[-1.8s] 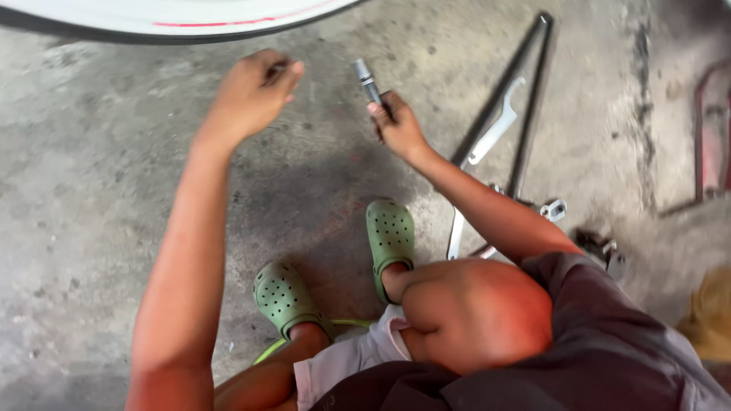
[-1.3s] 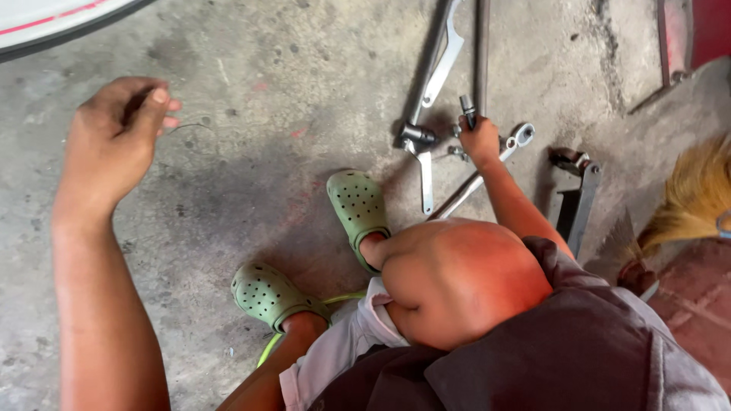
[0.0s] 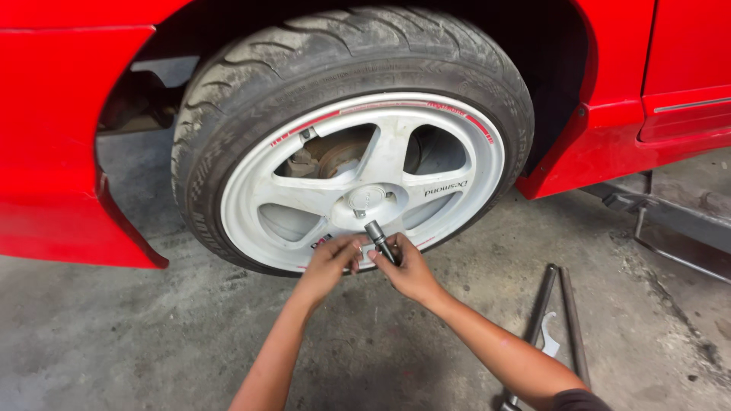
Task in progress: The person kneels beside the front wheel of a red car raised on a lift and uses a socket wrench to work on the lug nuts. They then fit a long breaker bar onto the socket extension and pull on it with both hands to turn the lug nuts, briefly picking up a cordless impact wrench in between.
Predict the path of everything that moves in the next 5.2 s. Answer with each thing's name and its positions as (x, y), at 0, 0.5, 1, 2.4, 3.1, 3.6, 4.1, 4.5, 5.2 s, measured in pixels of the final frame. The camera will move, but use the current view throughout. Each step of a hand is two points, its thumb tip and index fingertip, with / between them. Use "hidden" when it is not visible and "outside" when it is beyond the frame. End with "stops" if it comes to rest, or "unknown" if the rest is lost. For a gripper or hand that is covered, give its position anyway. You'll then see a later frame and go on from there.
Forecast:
socket on black extension bar: (383, 243) (395, 252) (397, 256) (410, 224) (403, 223) (411, 218) stops
left hand: (356, 244)/(364, 244) (371, 224)/(382, 225) (376, 220)/(380, 215) (405, 211)/(412, 214) (406, 218)/(404, 218) (408, 218)/(416, 217) (417, 205)/(415, 215) (425, 210)/(414, 214) (426, 211)/(412, 212)
right hand: (372, 253)/(381, 247) (396, 264)/(392, 248) (399, 253)/(387, 249) (419, 229)/(410, 238) (412, 240)/(402, 251) (430, 231)/(407, 247) (421, 235)/(434, 238) (407, 246)/(419, 243) (413, 247)/(430, 241)

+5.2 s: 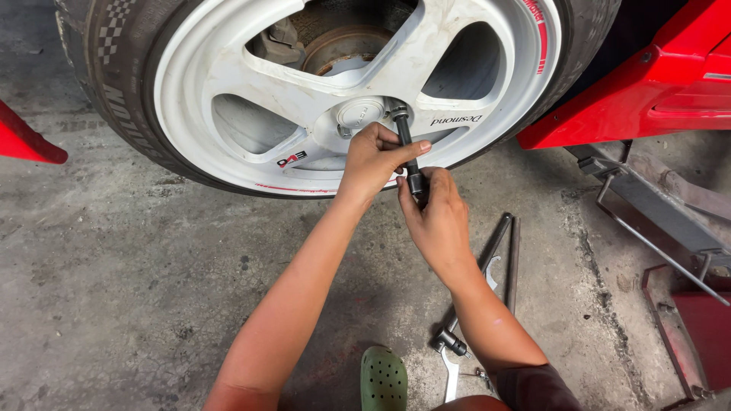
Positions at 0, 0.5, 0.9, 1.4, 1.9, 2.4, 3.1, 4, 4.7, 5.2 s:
socket on black extension bar: (408, 152) (407, 153) (404, 148) (397, 156) (388, 161) (398, 143) (387, 153) (391, 140) stops
left hand: (422, 143)/(403, 142) (414, 140)/(403, 143) (410, 143)/(409, 147) (392, 156)/(402, 157) (393, 148)/(396, 154) (344, 113)/(335, 107) outside outside outside outside
right hand: (404, 185)/(424, 180) (398, 182)/(416, 183) (400, 172)/(399, 190) (392, 196)/(413, 191) (380, 181)/(393, 190) (404, 135)/(379, 151) (392, 147)/(380, 155) (389, 140)/(391, 148) (389, 140)/(376, 150) (390, 137)/(377, 143)

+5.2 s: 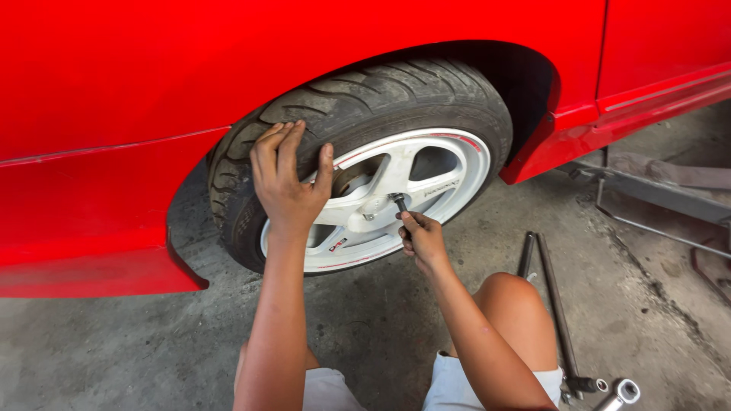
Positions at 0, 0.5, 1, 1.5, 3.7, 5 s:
socket on black extension bar: (403, 212) (406, 211) (405, 209) (404, 213) (547, 362) (547, 356)
left hand: (326, 144)/(302, 126) (326, 146)/(300, 125) (329, 143)/(303, 122) (327, 144)/(301, 126) (348, 235)/(338, 218) (404, 331)/(399, 327)
right hand: (404, 213)/(397, 219) (402, 209)/(397, 211) (409, 207)/(400, 213) (403, 218)/(411, 209) (539, 363)/(558, 369) (539, 364)/(560, 365)

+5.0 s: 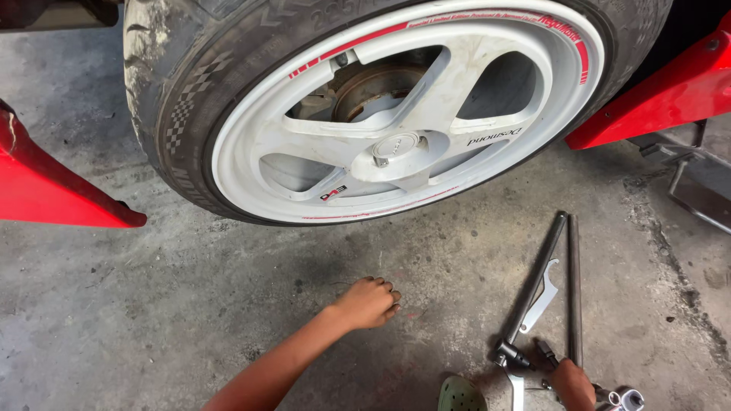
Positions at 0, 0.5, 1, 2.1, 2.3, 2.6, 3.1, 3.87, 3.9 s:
socket on black extension bar: (547, 354) (508, 245) (437, 235) (407, 250) (401, 238) (389, 209) (368, 194) stops
chrome lug nut: hidden (475, 253) (396, 228) (384, 210) (382, 207) (374, 173) hidden hidden hidden
left hand: (394, 308)/(388, 303) (450, 248)/(440, 271) (387, 218)/(402, 222) (388, 217)/(392, 203) (380, 209)/(385, 192) (377, 199)/(393, 190) (360, 174)/(377, 179) (375, 206)/(376, 215) (377, 206)/(376, 216)
right hand: (537, 362)/(559, 366) (489, 261)/(485, 253) (425, 252)/(428, 244) (411, 253)/(397, 243) (403, 248)/(399, 236) (393, 237)/(392, 214) (365, 239)/(376, 191) (378, 242)/(373, 247) (374, 245)/(374, 249)

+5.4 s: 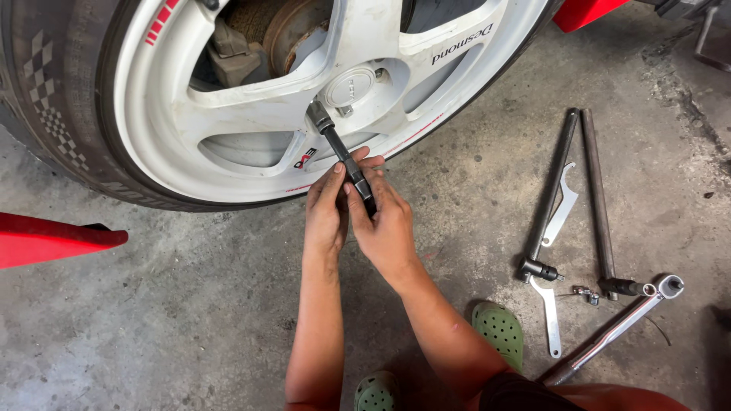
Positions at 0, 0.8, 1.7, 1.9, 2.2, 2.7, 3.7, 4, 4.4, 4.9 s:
left hand: (340, 165)/(363, 154) (336, 164)/(358, 150) (335, 164)/(350, 151) (333, 162)/(346, 155) (332, 164)/(341, 160) (335, 158)/(346, 151) (331, 155)/(343, 151) (338, 148)/(341, 148) (337, 150)/(342, 155) (338, 154)/(346, 148)
right hand: (352, 184)/(357, 173) (359, 172)/(347, 187) (345, 183)/(346, 192) (343, 182)/(352, 182) (367, 163)/(354, 208) (356, 169)/(341, 196) (355, 167)/(342, 186) (347, 183)/(357, 183) (344, 184)/(353, 189) (341, 183)/(357, 176)

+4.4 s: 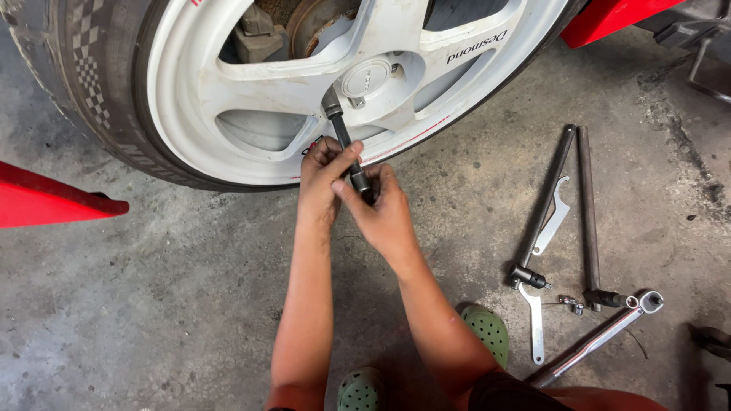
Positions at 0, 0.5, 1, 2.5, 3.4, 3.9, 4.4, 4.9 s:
socket on black extension bar: (345, 140) (350, 140) (346, 125) (593, 313) (536, 250) (503, 239) (461, 174) (447, 186)
chrome lug nut: (577, 307) (577, 307) (577, 307) hidden hidden hidden (438, 209) (411, 199)
left hand: (345, 142)/(349, 148) (346, 146)/(353, 141) (330, 154)/(341, 147) (491, 339)/(396, 355) (355, 291)/(381, 315) (348, 226)/(361, 241) (447, 208)/(437, 184) (419, 206)/(417, 192)
right hand: (351, 174)/(358, 181) (348, 174)/(363, 169) (353, 138)/(337, 146) (577, 301)/(602, 321) (516, 244)/(542, 244) (489, 231)/(500, 231) (453, 200)/(459, 201) (435, 182)/(432, 200)

